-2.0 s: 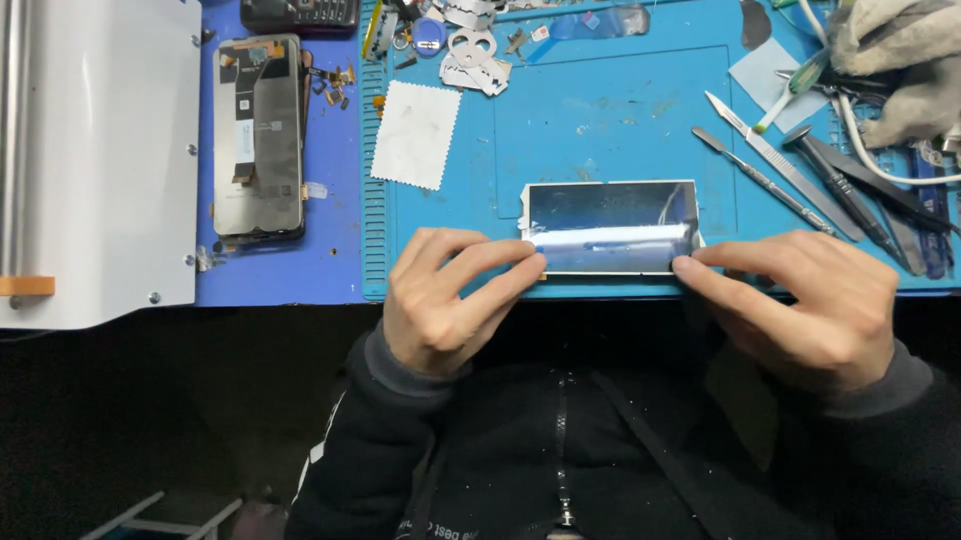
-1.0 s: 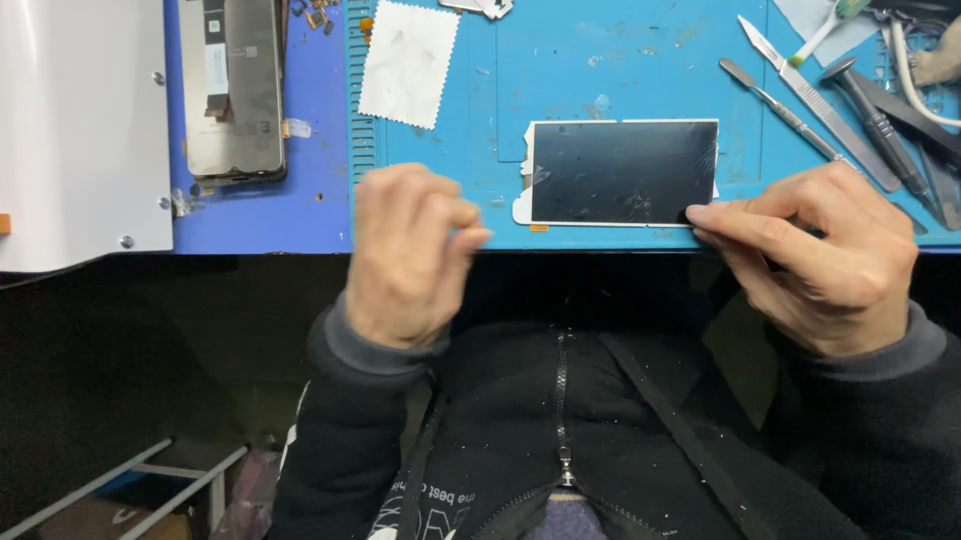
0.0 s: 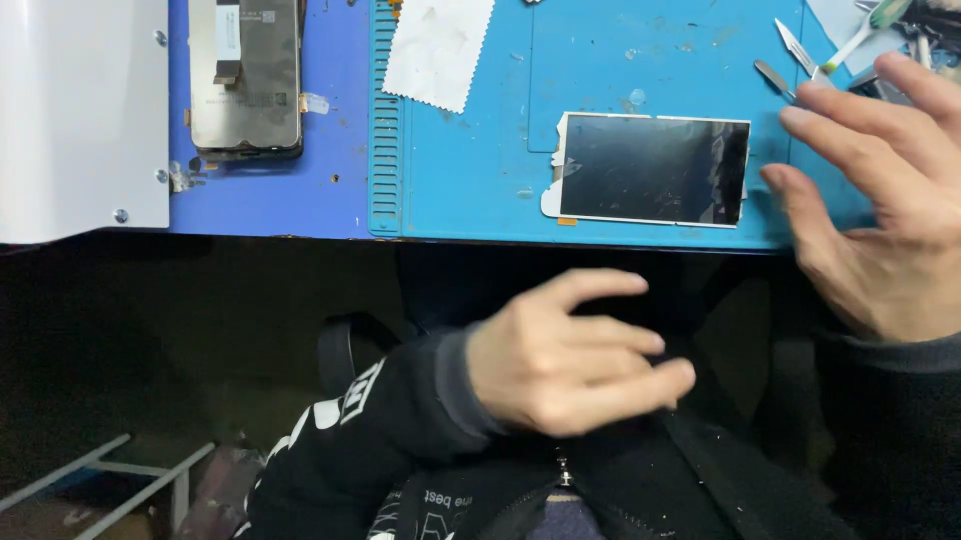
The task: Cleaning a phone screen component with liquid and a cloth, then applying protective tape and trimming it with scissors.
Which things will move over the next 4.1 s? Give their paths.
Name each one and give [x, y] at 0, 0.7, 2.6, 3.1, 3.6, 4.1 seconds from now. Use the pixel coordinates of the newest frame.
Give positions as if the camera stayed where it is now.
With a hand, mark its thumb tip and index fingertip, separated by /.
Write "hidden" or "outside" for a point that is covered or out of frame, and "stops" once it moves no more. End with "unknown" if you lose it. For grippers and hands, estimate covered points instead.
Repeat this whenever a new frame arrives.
roll of masking tape: hidden hidden [924, 428] [607, 91] [635, 119] [861, 141]
left hand: [646, 394]/[684, 368] [727, 495]/[756, 457] [671, 399]/[695, 324] [515, 232]/[476, 136] [542, 164]/[519, 147] [471, 113]/[454, 115]
right hand: [793, 177]/[808, 137] [759, 240]/[787, 146] outside [599, 197]/[581, 156] [624, 220]/[593, 132] [761, 191]/[784, 125]

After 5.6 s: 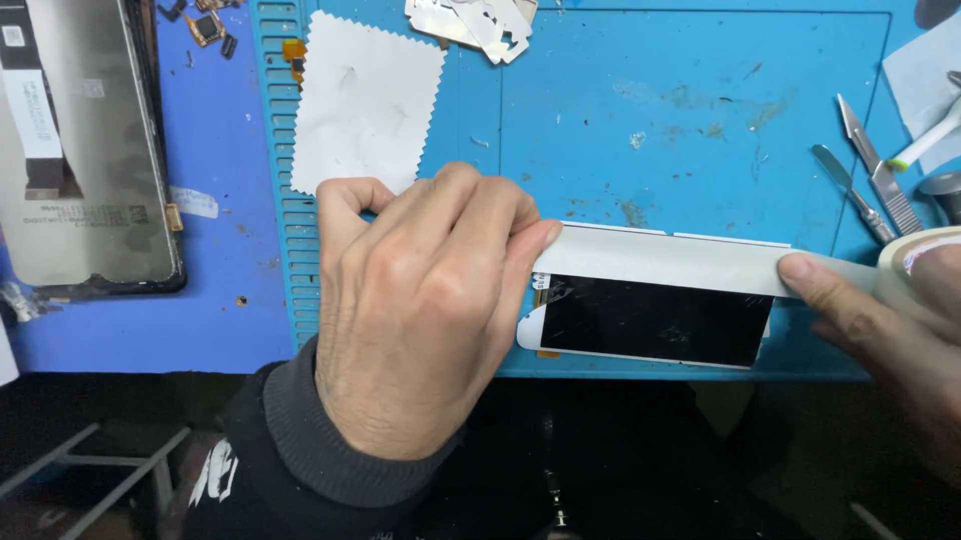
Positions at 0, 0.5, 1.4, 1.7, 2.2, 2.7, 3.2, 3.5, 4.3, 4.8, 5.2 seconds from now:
roll of masking tape: [939, 285] [941, 285] [955, 275] outside outside outside hidden hidden outside outside outside
left hand: [547, 227]/[510, 241] [553, 231]/[514, 243] [569, 242]/[536, 251] [557, 263]/[515, 283] [663, 438]/[619, 312] [756, 519]/[718, 305] [810, 518]/[806, 342] [801, 470]/[790, 320] [747, 333]/[772, 316] [750, 345]/[813, 318] [759, 315]/[778, 312]
right hand: [806, 346]/[792, 306] [800, 378]/[792, 328] [853, 320]/[824, 273] [830, 234]/[873, 255] [893, 221]/[843, 197] [871, 298]/[848, 219] [899, 392]/[925, 325] [898, 371]/outside [852, 352]/[891, 358] [857, 325]/[875, 328] [814, 426]/[818, 372]

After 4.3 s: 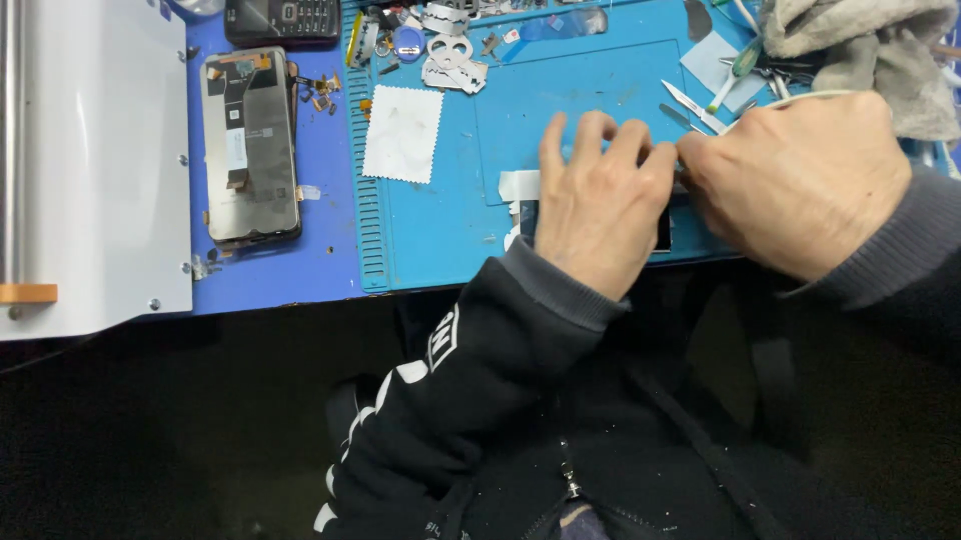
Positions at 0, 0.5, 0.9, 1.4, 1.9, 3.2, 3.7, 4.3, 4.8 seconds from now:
roll of masking tape: [811, 132] [794, 155] [827, 204] [800, 189] [743, 168] [840, 225] [809, 217] [807, 226] [814, 234]
left hand: [642, 178]/[650, 161] [648, 188]/[670, 152] [646, 166]/[655, 161] [683, 220]/[662, 212] [625, 217]/[610, 225] [517, 163]/[492, 189] [522, 170]/[500, 186] [525, 175]/[500, 192] [537, 175]/[519, 185]
right hand: [714, 183]/[736, 178] [728, 185]/[739, 183] [748, 286]/[730, 238] [749, 269]/[717, 206] [690, 234]/[637, 167] [784, 246]/[812, 267] [728, 235]/[752, 259] [776, 277]/[746, 251] [764, 294]/[730, 274]

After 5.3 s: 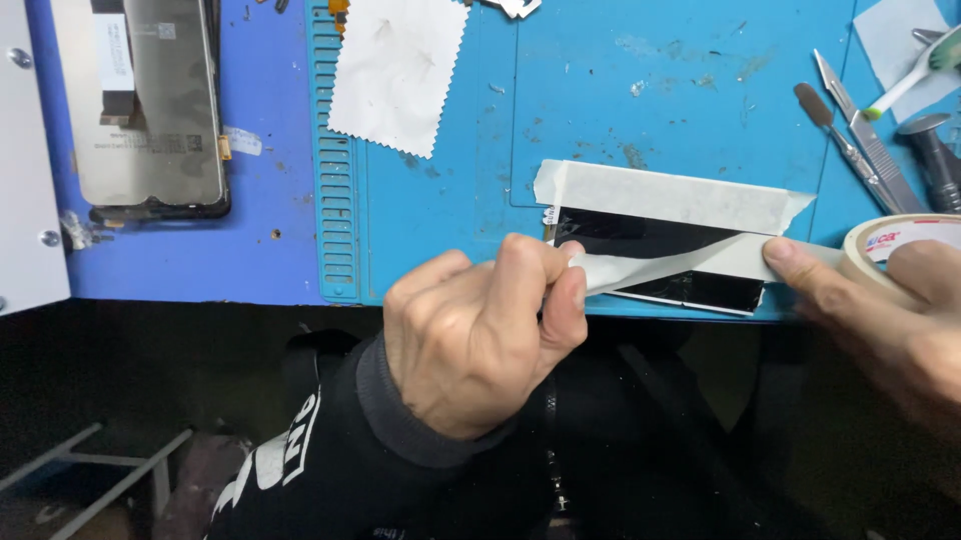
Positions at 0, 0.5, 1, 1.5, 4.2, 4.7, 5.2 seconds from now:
roll of masking tape: [916, 270] [926, 261] [930, 262] [942, 265] hidden hidden hidden
left hand: [583, 262]/[553, 282] [710, 345]/[671, 326] [666, 308]/[652, 300] [589, 282]/[586, 286] [493, 290]/[471, 307] [491, 289]/[477, 302] [508, 288]/[493, 299]
right hand: [821, 321]/[776, 283] [840, 324]/[764, 233] [781, 292]/[801, 262] [816, 317]/[765, 244] unknown

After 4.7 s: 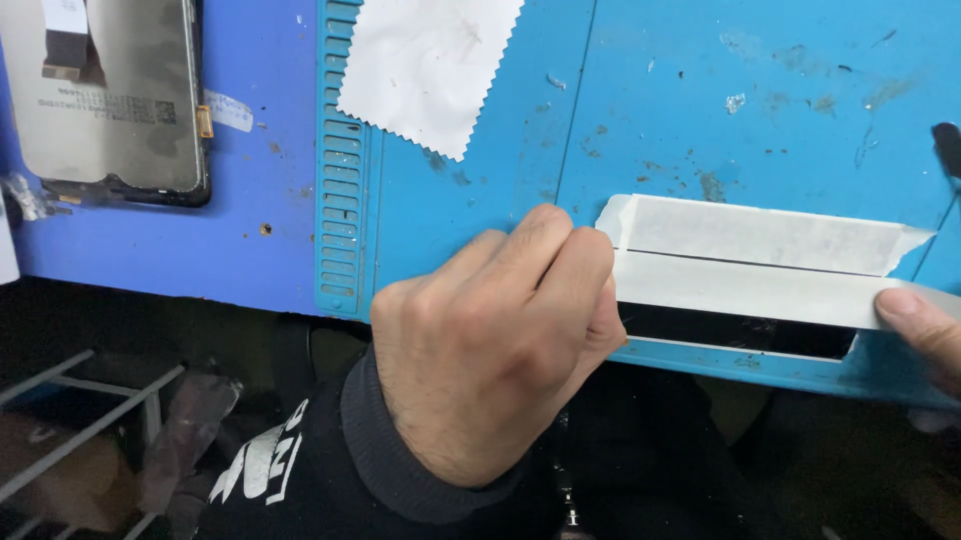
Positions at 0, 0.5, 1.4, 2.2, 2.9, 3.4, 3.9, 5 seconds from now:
left hand: [574, 270]/[563, 289] [599, 271]/[585, 285] [607, 272]/[590, 279] [611, 270]/[590, 275] [683, 360]/[675, 330] [713, 409]/[753, 311] [731, 429]/[779, 283] [826, 415]/outside

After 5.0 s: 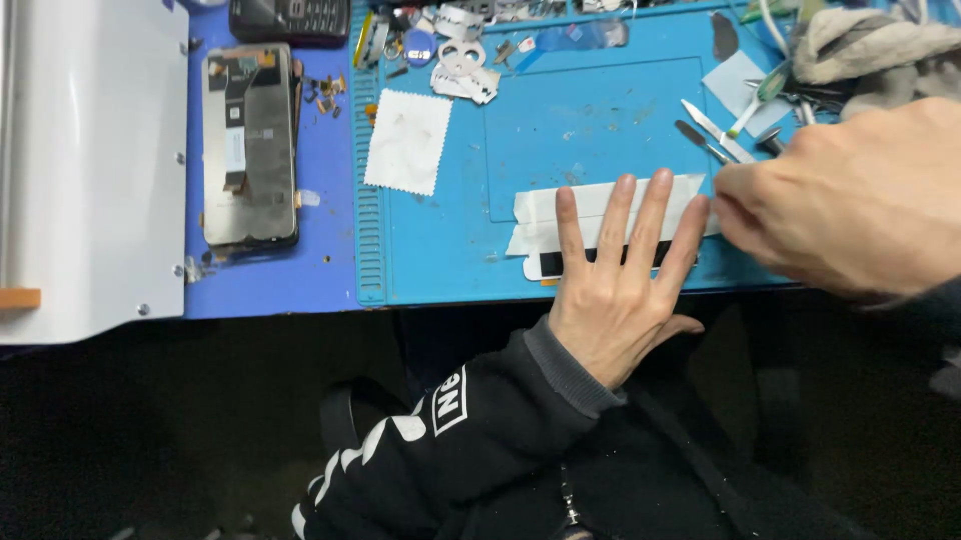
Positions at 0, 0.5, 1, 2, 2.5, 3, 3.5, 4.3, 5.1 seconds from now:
roll of masking tape: hidden hidden [914, 207] [859, 271] [768, 314] [782, 293] [820, 262] [787, 257] [785, 257]
left hand: [696, 336]/[705, 198] [734, 273]/[713, 186] [734, 215]/[738, 203] [692, 203]/[724, 122] [687, 331]/[675, 322] [559, 277]/[533, 296] [528, 249]/[503, 268] stops
right hand: [730, 212]/[774, 209] [758, 227]/[771, 213] [777, 239]/[777, 223] [810, 298]/[823, 228] [714, 372]/[678, 314] [741, 349]/[673, 308] [752, 279]/[768, 293] [736, 313]/[724, 282] [732, 324]/[716, 283]

